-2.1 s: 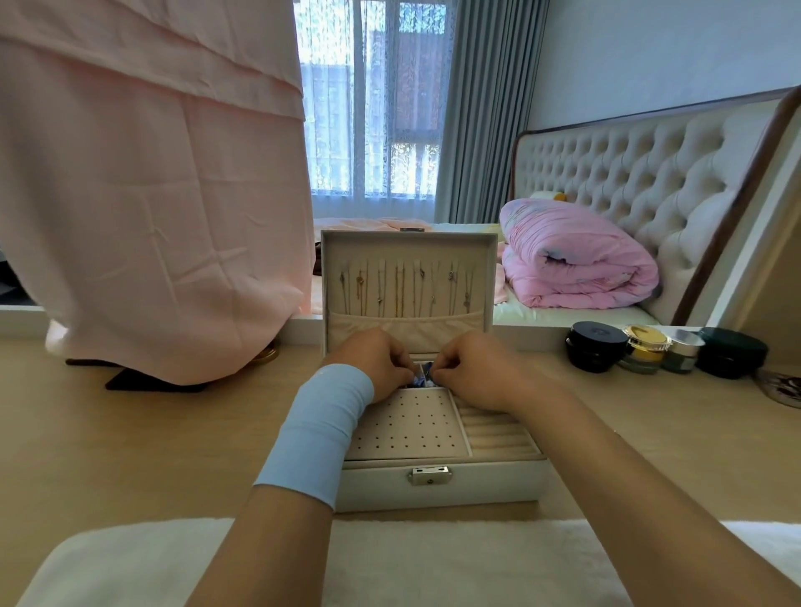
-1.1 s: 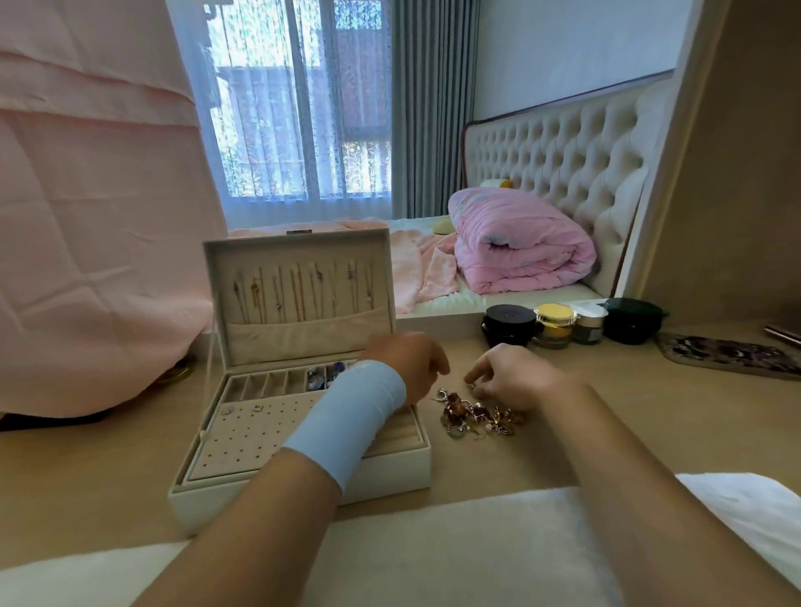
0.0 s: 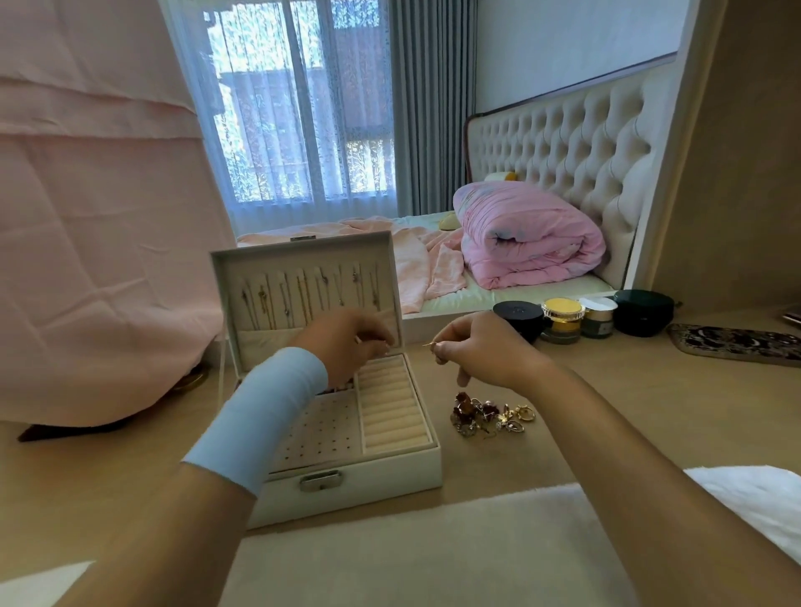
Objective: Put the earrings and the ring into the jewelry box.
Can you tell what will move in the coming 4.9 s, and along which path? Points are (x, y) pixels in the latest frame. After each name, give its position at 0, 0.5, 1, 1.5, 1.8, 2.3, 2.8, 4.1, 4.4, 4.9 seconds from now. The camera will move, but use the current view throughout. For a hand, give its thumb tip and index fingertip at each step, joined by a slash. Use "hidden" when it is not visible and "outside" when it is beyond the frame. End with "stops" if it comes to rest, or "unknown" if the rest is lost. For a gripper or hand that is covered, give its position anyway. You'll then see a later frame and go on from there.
small gold earring: (429, 344) (337, 362) (292, 370) (305, 370) (303, 378) (301, 391) (301, 391) hidden hidden hidden
gold heart-link dangling earring: hidden hidden hidden hidden hidden hidden hidden (466, 373) (437, 385) (385, 413)
left hand: (387, 344)/(397, 341) (306, 378)/(309, 373) (277, 363)/(295, 354) (293, 371)/(303, 370) (341, 364)/(355, 354) (435, 372)/(447, 373) (462, 382)/(463, 365) (419, 336)/(433, 333) (395, 330)/(402, 338) (363, 379)/(367, 382)
right hand: (436, 345)/(434, 354) (334, 362)/(335, 373) (291, 373)/(306, 385) (303, 367)/(298, 375) (404, 352)/(396, 354) (482, 398)/(438, 403) (459, 380)/(460, 374) (452, 355)/(442, 374) (410, 371)/(395, 377) (431, 393)/(426, 384)

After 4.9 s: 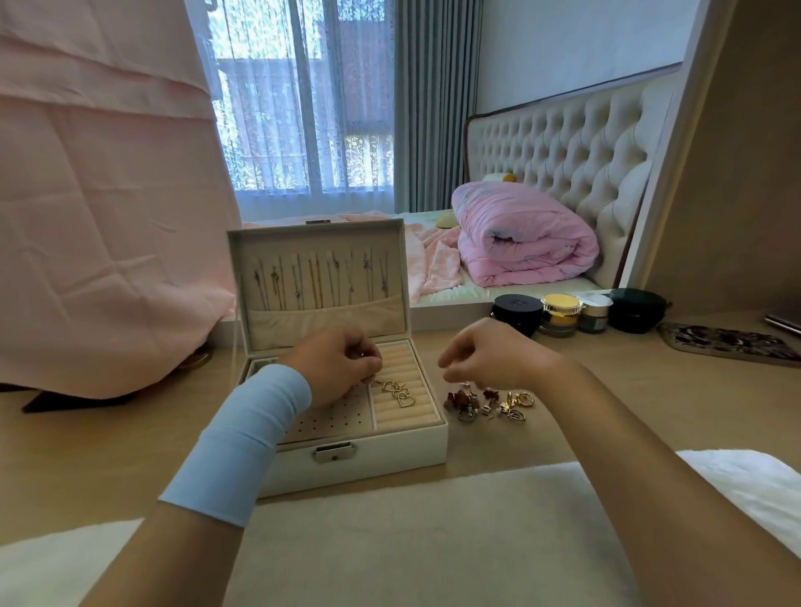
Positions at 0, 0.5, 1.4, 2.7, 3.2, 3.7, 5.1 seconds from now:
gold heart-link dangling earring: (397, 392) (397, 392) (397, 392) (397, 392) (397, 392) (395, 395) (352, 347)
amber gem dangling earring: (461, 399) (467, 383) (343, 389) (321, 383) (321, 383) hidden hidden
left hand: (380, 358)/(383, 361) (368, 383)/(362, 379) (311, 366)/(305, 361) (266, 353)/(287, 343) (323, 352)/(332, 344) (348, 383)/(351, 385) (334, 386)/(343, 384)
right hand: (443, 375)/(438, 367) (444, 364)/(450, 372) (344, 377)/(344, 381) (296, 347)/(314, 362) (349, 364)/(340, 365) (368, 394)/(368, 387) (354, 340)/(351, 335)

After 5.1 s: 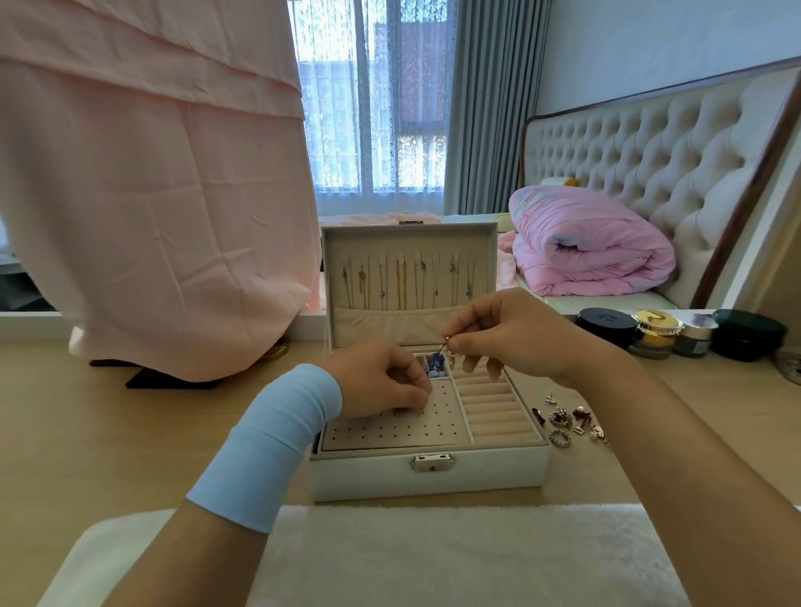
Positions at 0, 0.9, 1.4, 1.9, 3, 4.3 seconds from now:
gold heart-link dangling earring: (448, 354) (362, 350) (365, 370) stops
amber gem dangling earring: hidden (337, 326) (349, 328) (380, 333) (372, 348) (381, 367)
left hand: (428, 393)/(435, 391) (332, 330)/(339, 327) (341, 326)/(350, 322) (373, 338)/(376, 330) (359, 333)/(371, 329) (356, 333)/(363, 325)
right hand: (450, 347)/(447, 342) (363, 343)/(362, 345) (366, 329)/(361, 335) (387, 329)/(382, 320) (374, 350)/(368, 343) (394, 348)/(369, 357)

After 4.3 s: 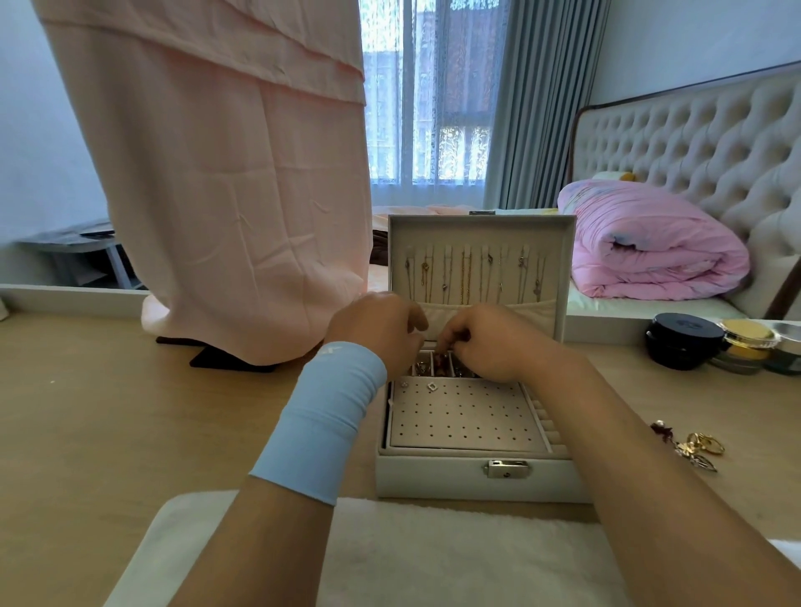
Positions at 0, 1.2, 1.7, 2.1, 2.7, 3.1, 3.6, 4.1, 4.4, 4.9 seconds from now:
red gem stud earring: hidden (611, 429) (611, 429) (609, 424) (527, 411) (465, 402) (470, 406) stops
left hand: (422, 327)/(427, 318) (626, 388)/(626, 394) (648, 381)/(633, 368) (621, 361)/(620, 357) (482, 371)/(492, 375) (461, 413)/(466, 407) (427, 360)/(444, 359) (426, 350)/(441, 349) (426, 337)/(437, 333) (445, 357)/(454, 360)
right hand: (457, 344)/(432, 352) (629, 394)/(612, 396) (640, 368)/(631, 381) (612, 433)/(594, 419) (543, 377)/(535, 369) (461, 406)/(450, 394) (434, 353)/(428, 350) (438, 357)/(435, 354) (438, 356)/(430, 346) (453, 322)/(450, 313)

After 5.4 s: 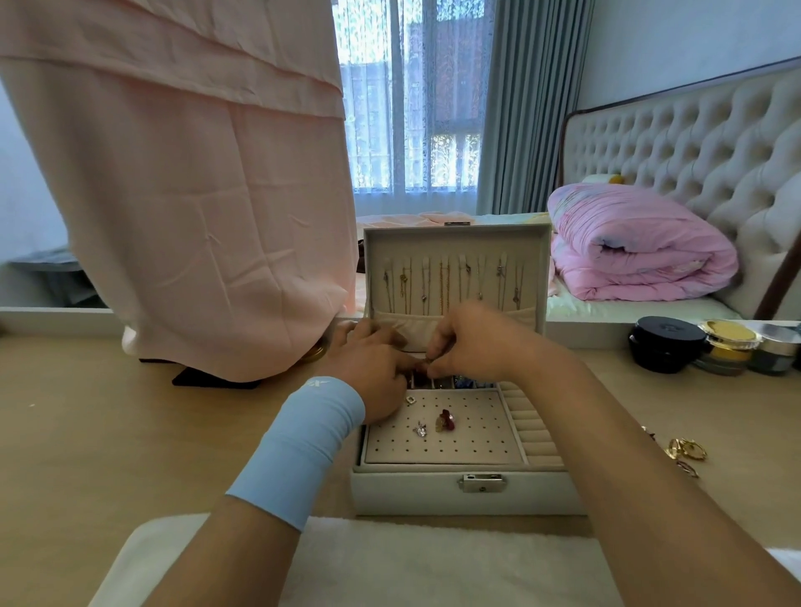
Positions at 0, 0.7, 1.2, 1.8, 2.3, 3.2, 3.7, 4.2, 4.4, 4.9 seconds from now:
red gem stud earring: (448, 419) (448, 419) (448, 419) (448, 419) (448, 419) (445, 418) (430, 380) (403, 347) (404, 351) (440, 388)
left hand: (403, 367)/(431, 356) (389, 340)/(413, 325) (402, 355)/(422, 351) (408, 364)/(423, 360) (405, 362)/(420, 354) (419, 386)/(435, 380) (424, 380)/(430, 364) (395, 353)/(401, 340) (409, 351)/(405, 344) (408, 380)/(419, 377)
right hand: (426, 368)/(424, 364) (426, 346)/(410, 341) (442, 365)/(434, 364) (427, 373)/(425, 376) (420, 362)/(412, 331) (440, 414)/(430, 407) (435, 376)/(428, 377) (412, 340)/(405, 334) (405, 357)/(398, 339) (441, 382)/(430, 379)

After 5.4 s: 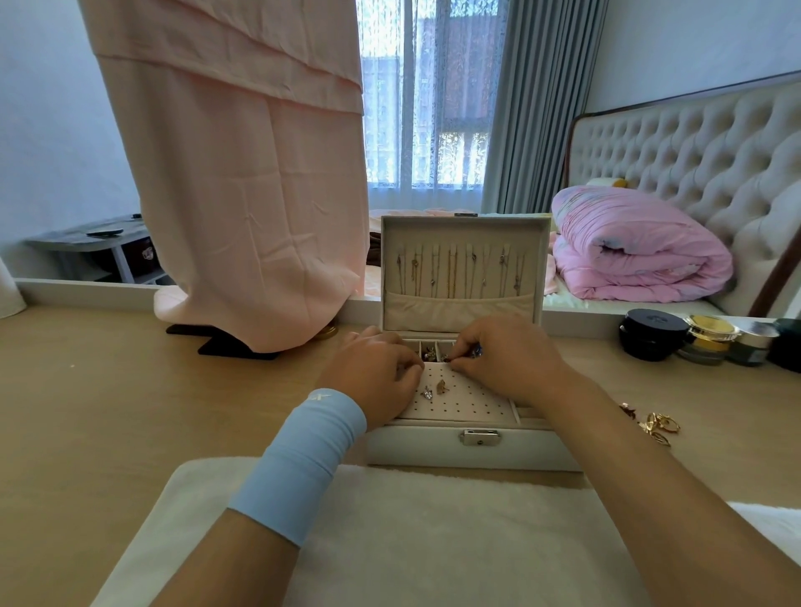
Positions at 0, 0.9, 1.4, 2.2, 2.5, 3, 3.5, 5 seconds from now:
gold stud earring: (441, 387) (441, 387) (441, 387) (408, 325) (404, 318) (390, 376) (384, 382) (389, 393)
silver stud earring: (427, 393) (427, 393) (427, 393) (427, 393) (427, 393) hidden hidden (407, 333)
left hand: (422, 359)/(426, 359) (413, 354)/(429, 356) (430, 381)/(434, 379) (414, 336)/(416, 315) (401, 342)/(412, 312) (374, 370)/(387, 370) (376, 370)/(388, 373) (401, 332)/(407, 333)
right hand: (448, 355)/(447, 352) (458, 364)/(443, 353) (450, 367)/(430, 362) (406, 316)/(411, 320) (407, 326)/(404, 319) (386, 371)/(390, 371) (381, 374)/(389, 378) (412, 329)/(411, 325)

